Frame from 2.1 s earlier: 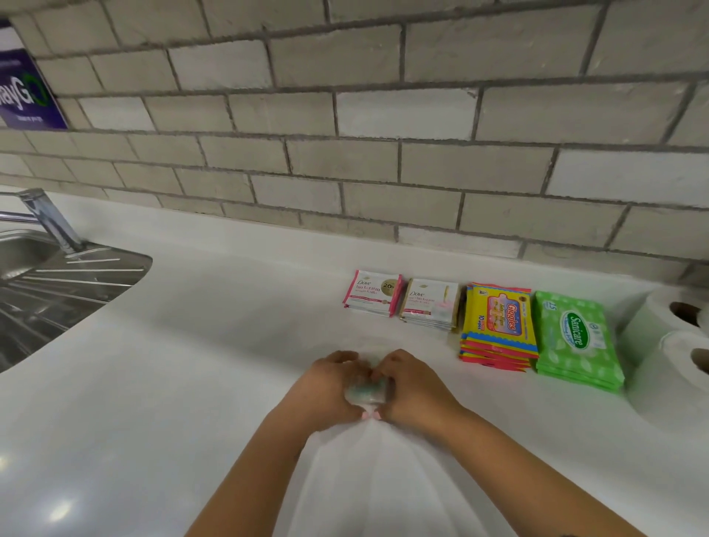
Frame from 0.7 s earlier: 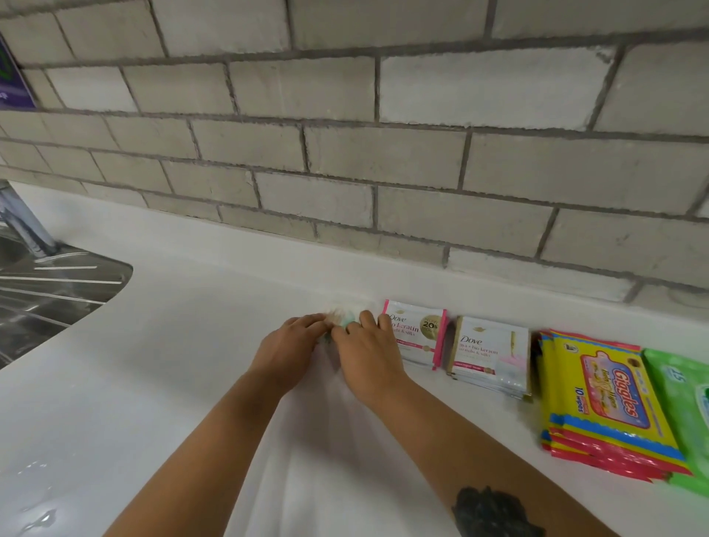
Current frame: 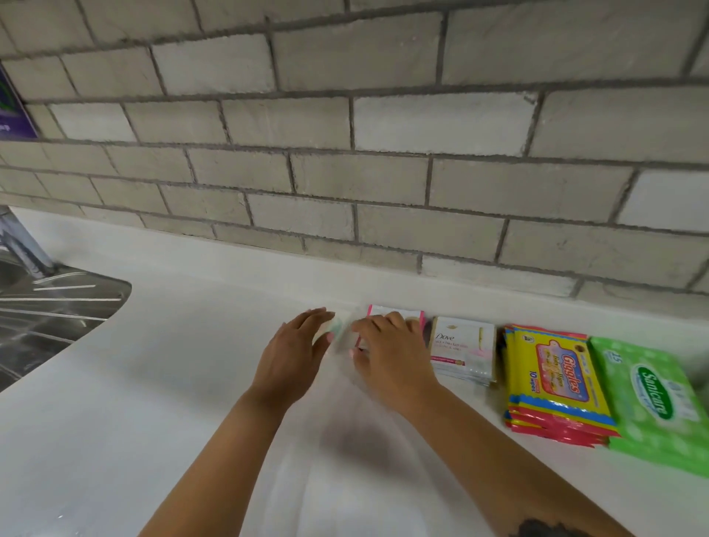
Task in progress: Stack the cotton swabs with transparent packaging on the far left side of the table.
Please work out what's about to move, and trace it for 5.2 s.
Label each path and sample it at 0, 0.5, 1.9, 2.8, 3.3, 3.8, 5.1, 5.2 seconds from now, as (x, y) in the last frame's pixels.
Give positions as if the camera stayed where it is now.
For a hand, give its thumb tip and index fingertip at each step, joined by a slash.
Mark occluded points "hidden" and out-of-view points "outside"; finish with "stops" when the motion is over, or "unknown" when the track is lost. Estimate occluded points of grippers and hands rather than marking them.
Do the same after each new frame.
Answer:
left hand: (329, 329)/(331, 309) (485, 374)/(487, 341) outside outside unknown
right hand: (352, 341)/(350, 319) (537, 403)/(525, 370) unknown

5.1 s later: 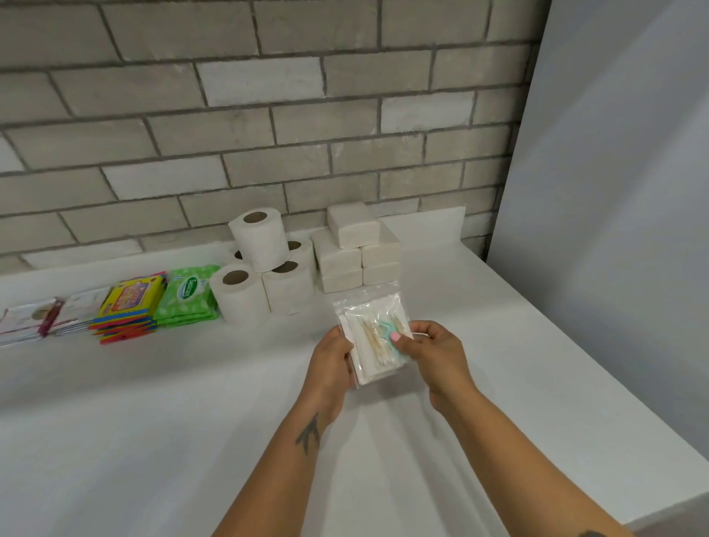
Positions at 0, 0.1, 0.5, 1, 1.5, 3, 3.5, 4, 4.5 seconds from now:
clear cotton swab packet: (377, 335) (372, 335) (345, 332) (214, 318) (49, 330) outside outside outside outside
left hand: (352, 346)/(371, 327) (357, 333)/(371, 324) (352, 333)/(344, 319) (231, 321)/(230, 311) (73, 331)/(77, 322) outside outside outside outside
right hand: (389, 335)/(401, 330) (384, 335)/(398, 330) (362, 326)/(372, 315) (240, 323)/(242, 314) (82, 337)/(89, 324) outside outside outside outside

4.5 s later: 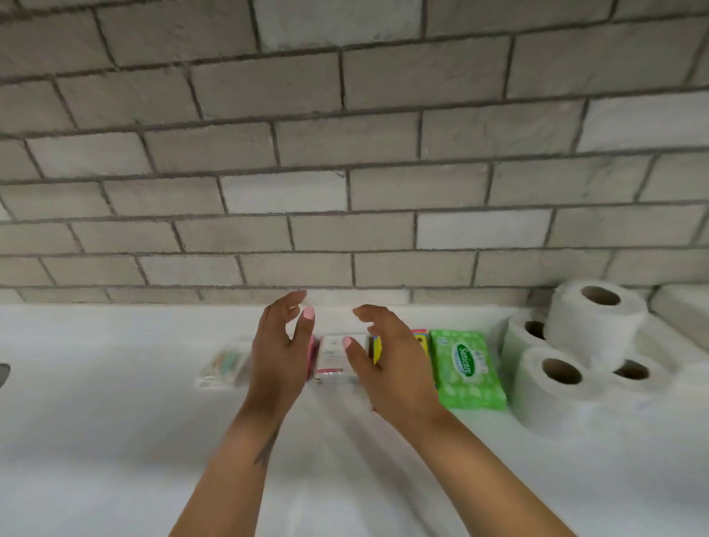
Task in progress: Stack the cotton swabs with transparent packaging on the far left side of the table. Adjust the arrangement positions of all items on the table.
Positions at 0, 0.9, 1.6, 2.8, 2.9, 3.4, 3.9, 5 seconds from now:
stack of white tissue packs: (679, 332) (679, 332) (679, 332) (704, 356) outside outside outside outside
left hand: (305, 306)/(303, 291) (678, 353)/(670, 333) outside outside outside outside outside outside
right hand: (345, 340)/(350, 309) outside outside outside outside outside outside outside

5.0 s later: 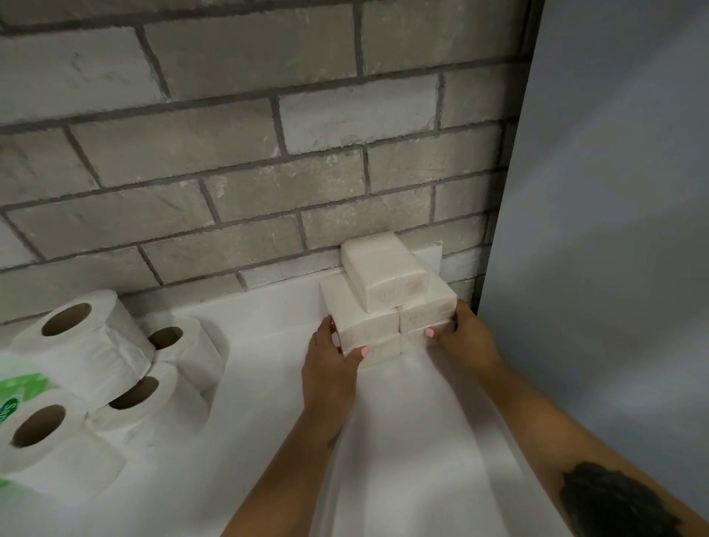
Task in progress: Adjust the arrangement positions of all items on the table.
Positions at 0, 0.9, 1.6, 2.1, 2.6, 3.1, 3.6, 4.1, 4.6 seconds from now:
stack of toilet paper rolls: (100, 387) (100, 387) (111, 382) (130, 394) (184, 449) (249, 443) (230, 448) (234, 387) (235, 344)
left hand: (369, 346)/(345, 314) (122, 410)/(111, 402) (47, 409)/(80, 351) (68, 429)/(102, 384) (124, 480)/(147, 429) (203, 469)/(209, 420) outside/(183, 426) (204, 496)/(200, 379) (209, 428)/(208, 357)
right hand: (428, 329)/(439, 305) (314, 376)/(329, 344) (149, 386)/(163, 329) (168, 398)/(163, 353) (228, 451)/(220, 396) (296, 440)/(282, 372) outside/(305, 385) (278, 467)/(290, 347) (269, 406)/(292, 314)

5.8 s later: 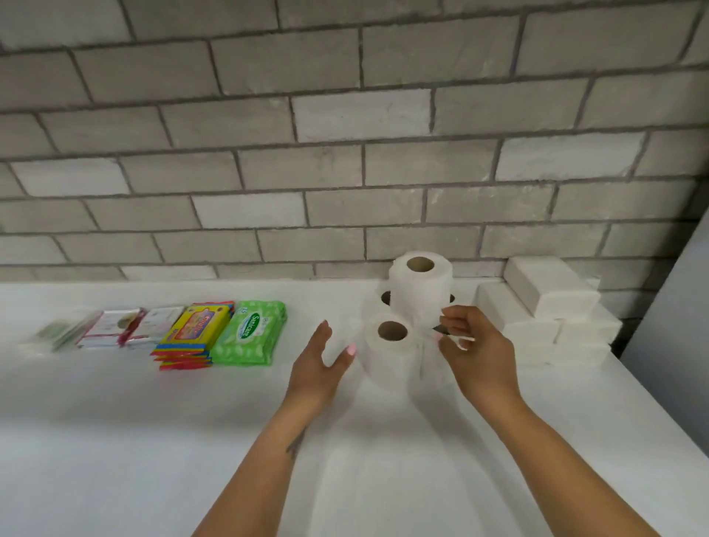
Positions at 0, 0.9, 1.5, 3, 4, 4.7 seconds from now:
green Sanicare wipes packs: (249, 332) (249, 332) (251, 332) (284, 378) (319, 341) (323, 331)
left hand: (353, 347)/(325, 319) (229, 336)/(223, 313) (253, 325)/(246, 319) (286, 436)/(288, 349) (317, 368)/(323, 329) (324, 357)/(327, 318)
right hand: (441, 338)/(443, 314) (244, 355)/(269, 331) (255, 336)/(281, 317) (269, 409)/(291, 356) (315, 368)/(316, 337) (321, 355)/(323, 326)

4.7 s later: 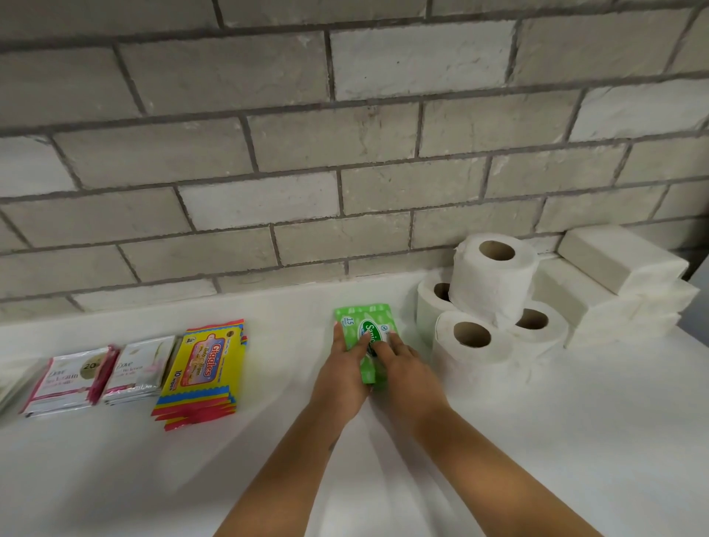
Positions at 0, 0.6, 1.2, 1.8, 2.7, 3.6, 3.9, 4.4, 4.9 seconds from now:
stack of yellow wipes packs: (203, 373) (203, 373) (203, 373) (203, 373) (210, 387) (255, 429) (249, 434) (262, 413) (276, 370)
left hand: (377, 375)/(368, 325) (379, 373)/(371, 323) (328, 367)/(317, 320) (152, 393)/(159, 375) (182, 411)/(197, 396) (263, 506)/(253, 447) (251, 504)/(230, 410) (249, 471)/(242, 390) (276, 423)/(264, 354)
right hand: (377, 374)/(369, 337) (380, 375)/(371, 336) (371, 359)/(364, 325) (228, 394)/(246, 366) (227, 405)/(221, 385) (267, 448)/(266, 422) (237, 486)/(260, 402) (273, 457)/(254, 399) (281, 405)/(270, 353)

